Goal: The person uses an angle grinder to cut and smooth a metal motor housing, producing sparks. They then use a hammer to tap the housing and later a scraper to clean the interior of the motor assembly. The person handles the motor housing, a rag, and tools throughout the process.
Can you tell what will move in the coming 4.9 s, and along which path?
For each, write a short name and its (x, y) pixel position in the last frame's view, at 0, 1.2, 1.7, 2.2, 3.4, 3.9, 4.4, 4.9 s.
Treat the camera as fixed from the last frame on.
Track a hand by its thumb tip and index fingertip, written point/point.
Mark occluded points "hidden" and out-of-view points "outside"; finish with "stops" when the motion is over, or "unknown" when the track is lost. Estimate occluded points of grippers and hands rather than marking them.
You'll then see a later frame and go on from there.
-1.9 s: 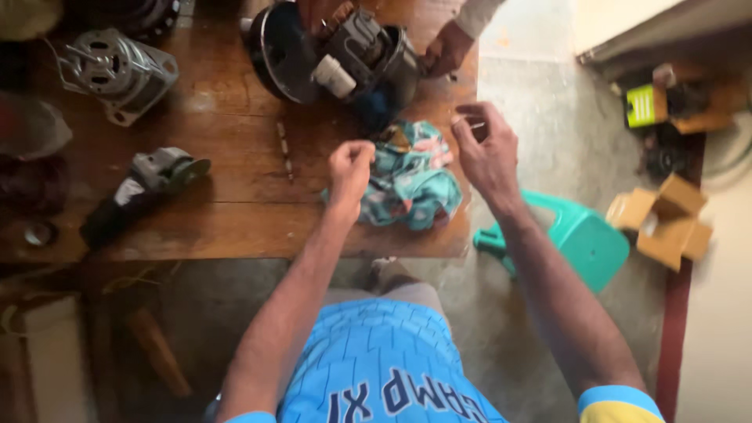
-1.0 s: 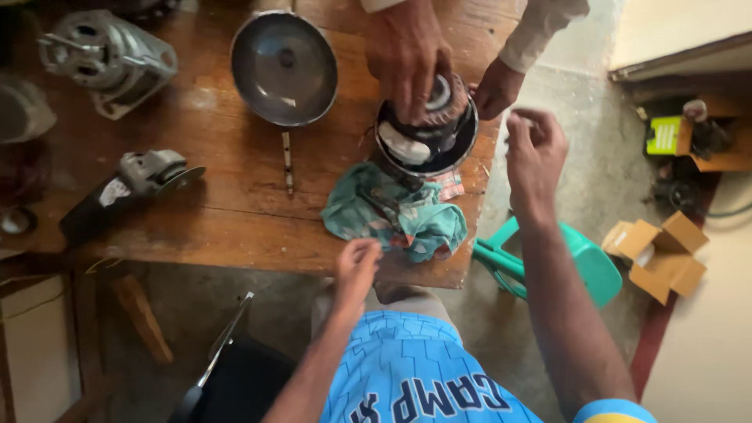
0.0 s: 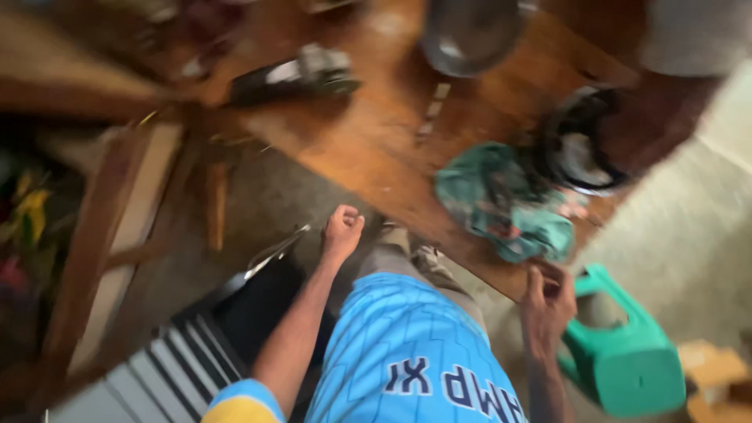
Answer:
teal patterned rag: (505, 206) (505, 206) (505, 206) (505, 206) (495, 205) (466, 210) (469, 210) (487, 204)
yellow hacksaw blade scraper: hidden hidden hidden hidden (668, 196) (630, 148) (625, 149) (631, 140)
left hand: (364, 213)/(357, 208) (143, 254)/(136, 255) unknown
right hand: (536, 266)/(541, 263) (495, 208)/(500, 200) (494, 277)/(504, 267) (453, 271)/(461, 262) (652, 219)/(683, 199) (626, 172)/(652, 150) (620, 173)/(645, 152) (630, 163)/(650, 143)

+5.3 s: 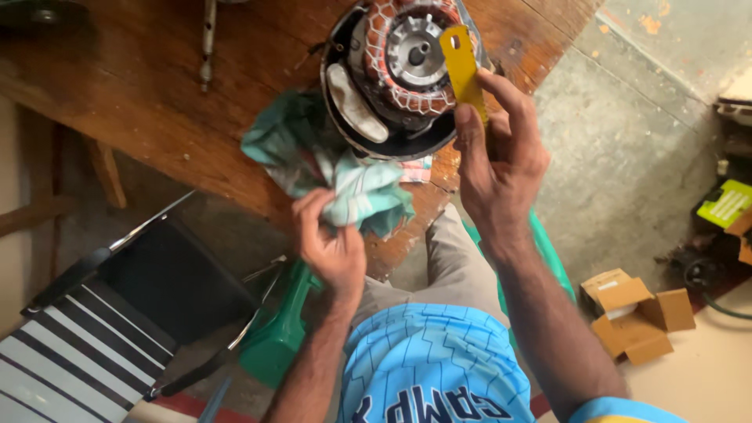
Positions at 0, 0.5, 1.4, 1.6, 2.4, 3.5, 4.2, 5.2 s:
teal patterned rag: (331, 168) (345, 161) (353, 161) (352, 161) (353, 162) (356, 161) (359, 163) (363, 160)
yellow hacksaw blade scraper: (465, 80) (465, 83) (483, 93) (488, 101) (458, 94) (450, 116) (469, 99) (435, 85)
left hand: (348, 200)/(335, 188) (371, 158)/(373, 157) (355, 152)/(358, 149) (351, 153)/(354, 148) (346, 150)/(349, 144) (346, 156)/(350, 148) (340, 148)/(347, 144) (334, 146)/(338, 142)
right hand: (464, 110)/(488, 80) (463, 111)/(488, 75) (472, 126)/(503, 96) (480, 135)/(507, 107) (452, 127)/(483, 97) (439, 145)/(469, 122) (454, 135)/(491, 108) (445, 114)/(473, 81)

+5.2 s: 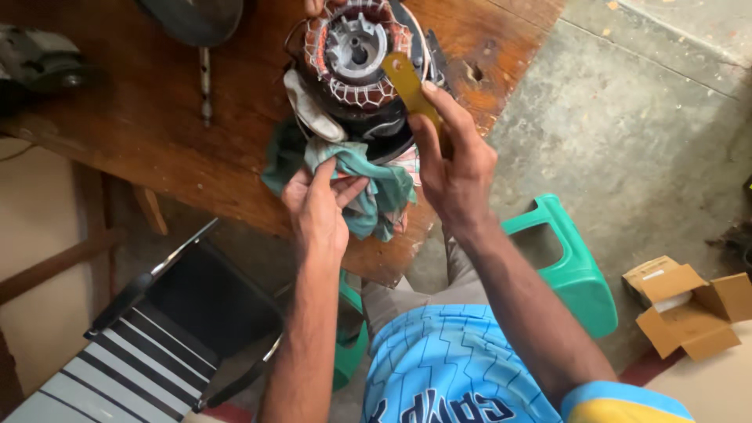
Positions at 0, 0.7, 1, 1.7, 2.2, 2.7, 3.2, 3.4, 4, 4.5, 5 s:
teal patterned rag: (348, 174) (344, 186) (340, 196) (341, 208) (341, 208) (341, 208) (341, 208) (341, 208) (307, 165) (305, 146) (303, 157)
yellow hacksaw blade scraper: (411, 94) (574, 241) (571, 153) (579, 215) (513, 270) (492, 241) (463, 198) (414, 179) (306, 177) (159, 159) (330, 163)
left hand: (333, 161)/(338, 157) (324, 170)/(333, 166) (315, 202)/(316, 202) (304, 253)/(283, 253) (313, 317)/(302, 318) (303, 315)/(296, 313) (292, 309)/(286, 310) (273, 298)/(264, 295) (293, 181)/(286, 159) (292, 205)/(283, 169) (289, 223)/(289, 189)
right hand: (426, 120)/(447, 86) (559, 238)/(573, 229) (551, 158)/(577, 131) (561, 222)/(580, 199) (501, 273)/(521, 255) (480, 249)/(498, 228) (436, 201)/(463, 185) (386, 189)/(410, 158) (304, 203)/(312, 174) (192, 188)/(173, 153) (330, 194)/(335, 176)

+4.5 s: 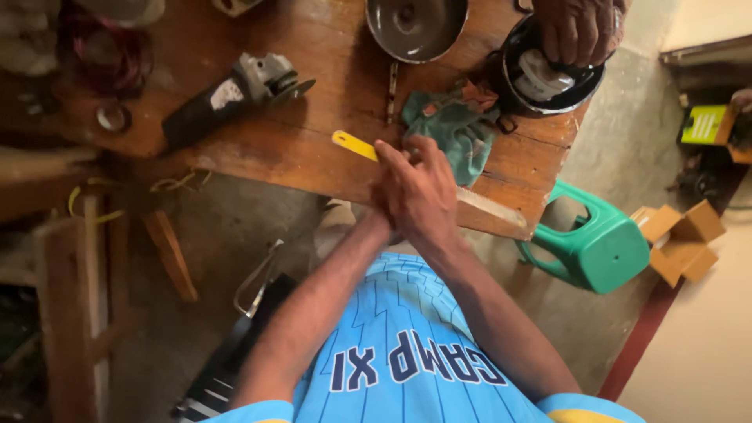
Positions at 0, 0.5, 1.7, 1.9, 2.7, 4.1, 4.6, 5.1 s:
teal patterned rag: (452, 132) (441, 145) (329, 122) (339, 129) (277, 185) (344, 76) (348, 155) (465, 237)
yellow hacksaw blade scraper: (367, 150) (471, 143) (501, 229) (503, 227) (414, 99) (448, 351) (490, 331) (522, 377)
bowl-shaped metal motor cover: (416, 25) (416, 25) (416, 25) (416, 25) (416, 25) (395, 18) (417, 130) (554, 232)
left hand: (440, 186)/(429, 157) (431, 206)/(427, 177) (335, 151)/(332, 132) (335, 146)/(328, 120) (257, 198)/(256, 197) (355, 39)/(335, 53) (350, 142)/(337, 142) (469, 217)/(453, 218)
right hand: (395, 171)/(386, 141) (474, 168)/(477, 151) (489, 234)/(490, 230) (489, 234)/(494, 231) (392, 118)/(394, 113) (442, 339)/(445, 345) (463, 323)/(466, 328) (499, 367)/(496, 370)

